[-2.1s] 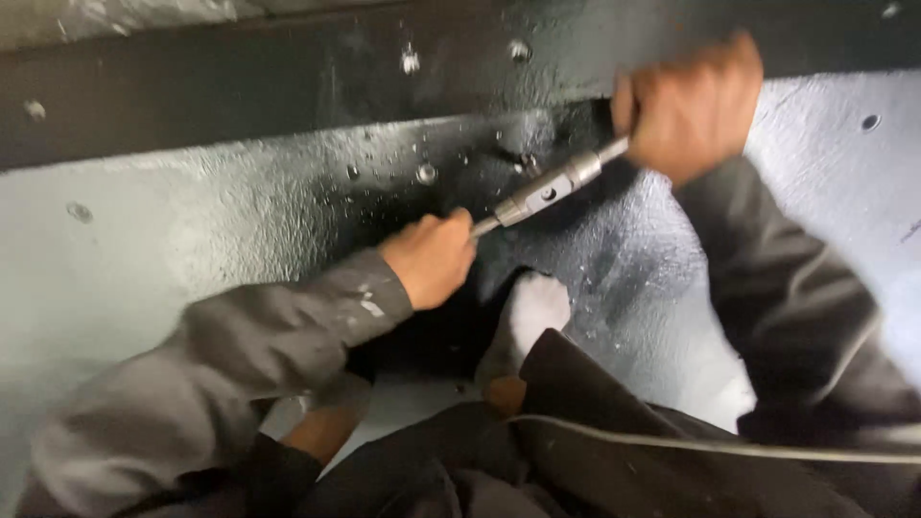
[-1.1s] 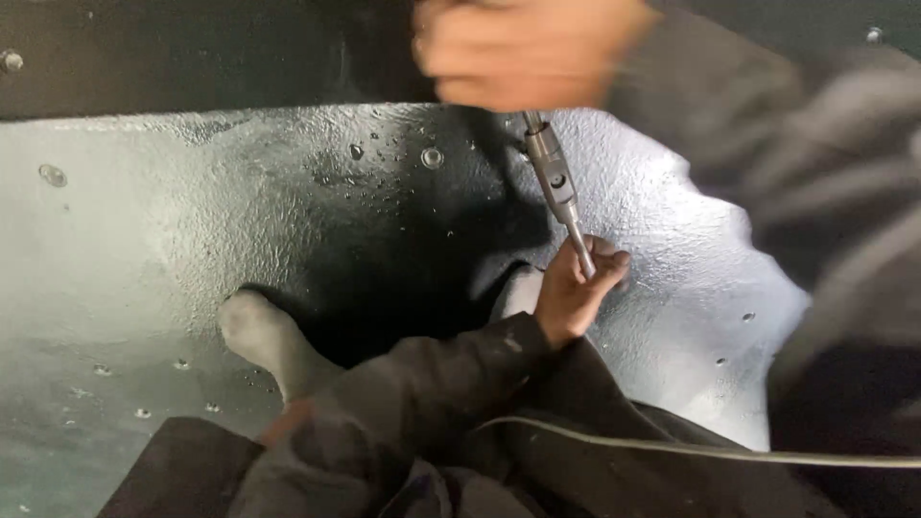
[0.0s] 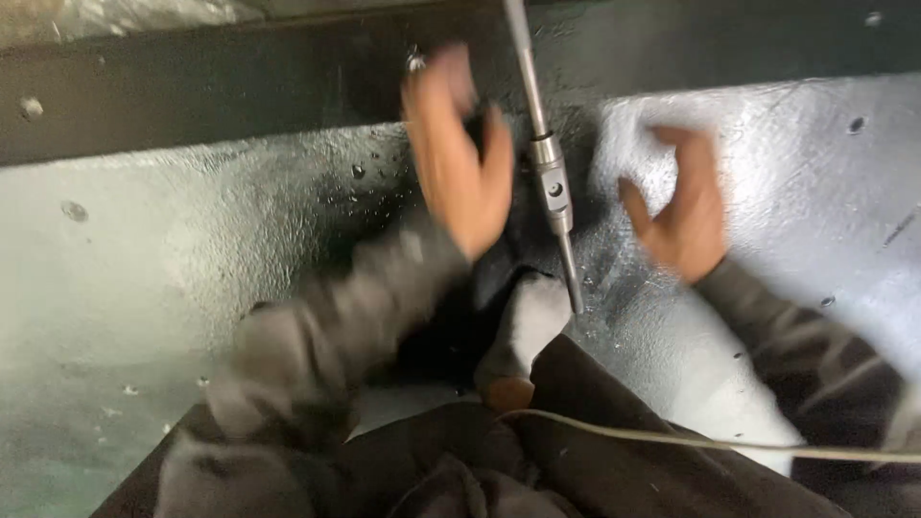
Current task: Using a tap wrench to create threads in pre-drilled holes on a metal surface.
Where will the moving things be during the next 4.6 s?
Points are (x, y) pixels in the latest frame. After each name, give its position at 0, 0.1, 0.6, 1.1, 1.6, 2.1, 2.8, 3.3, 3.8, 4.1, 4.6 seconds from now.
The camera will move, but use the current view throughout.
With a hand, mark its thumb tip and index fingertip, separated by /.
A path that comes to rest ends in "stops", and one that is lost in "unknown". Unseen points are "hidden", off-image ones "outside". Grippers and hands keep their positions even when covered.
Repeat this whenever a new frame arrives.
steel tap wrench with tap: (554, 187) (551, 182) (547, 185) (550, 190) (545, 179) (555, 193) (549, 171) (561, 184) (545, 186) (548, 180) (543, 172)
left hand: (500, 110)/(470, 61) (552, 230)/(538, 206) (497, 243)/(485, 252) (541, 96)/(545, 69) (588, 263)/(577, 272) (448, 203)/(441, 175) (561, 248)/(537, 229) (464, 194)/(462, 184) unknown
right hand: (629, 177)/(652, 133) (582, 108)/(552, 72) (614, 55)/(625, 51) (539, 260)/(550, 243) (545, 55)/(510, 40) (649, 122)/(681, 130) (556, 75)/(549, 40) (632, 131)/(658, 140) (557, 238)/(577, 219) (597, 98)/(587, 110) (352, 229)/(356, 217)

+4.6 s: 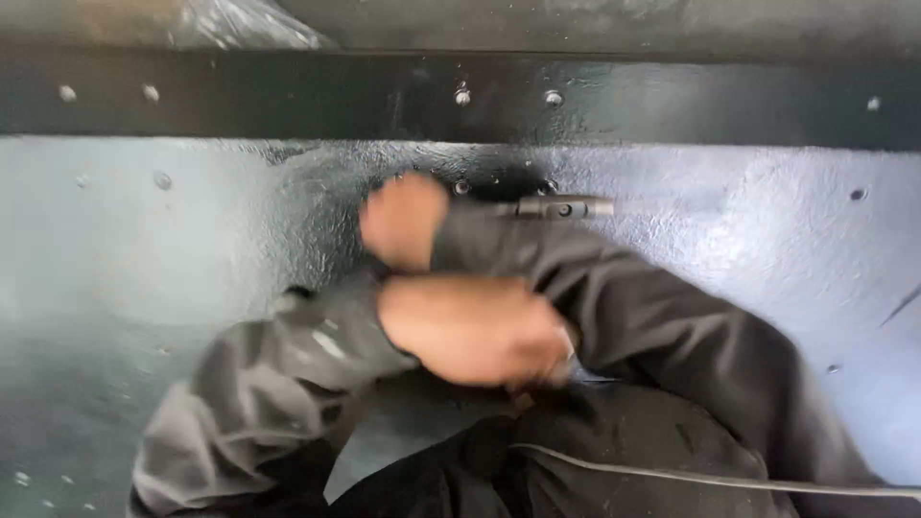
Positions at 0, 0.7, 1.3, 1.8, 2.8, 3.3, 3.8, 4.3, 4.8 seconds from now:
steel tap wrench with tap: (563, 207) (569, 209) (554, 238) (570, 216) (578, 207) (572, 221) (578, 215) (581, 208) (579, 203)
left hand: (576, 370)/(578, 366) (541, 151)/(489, 166) (610, 350)/(606, 328) (596, 117)/(549, 107) (666, 293)/(666, 279) (529, 265)/(504, 266) (569, 253)/(590, 240) (529, 318)/(513, 294) (450, 223)/(465, 209)
right hand: (388, 232)/(393, 224) (590, 312)/(597, 292) (438, 178)/(458, 131) (581, 337)/(573, 312) (481, 309)/(464, 288) (717, 140)/(705, 150) (497, 309)/(499, 288) (689, 164)/(693, 113) (586, 241)/(600, 212)

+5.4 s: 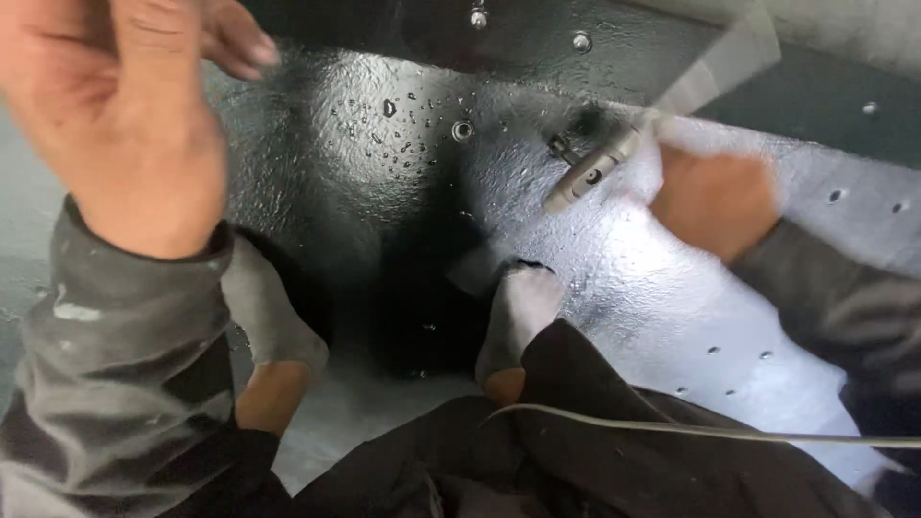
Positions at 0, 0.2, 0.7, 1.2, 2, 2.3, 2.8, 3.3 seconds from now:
steel tap wrench with tap: (591, 174) (588, 175) (590, 156) (579, 150) (600, 158) (592, 179) (685, 148) (695, 246)
left hand: (293, 19)/(325, 37) (221, 32)/(264, 52) (115, 82)/(187, 73) (316, 99)/(309, 97) (352, 160)/(346, 135) (148, 229)/(139, 203) (168, 306)/(165, 268) (302, 272)/(306, 258)
right hand: (598, 214)/(641, 154) (517, 261)/(528, 167) (525, 270)/(511, 224) (550, 174)/(559, 89) (621, 171)/(572, 168) (594, 211)/(600, 129) (673, 145)/(637, 129) (658, 252)/(673, 219)

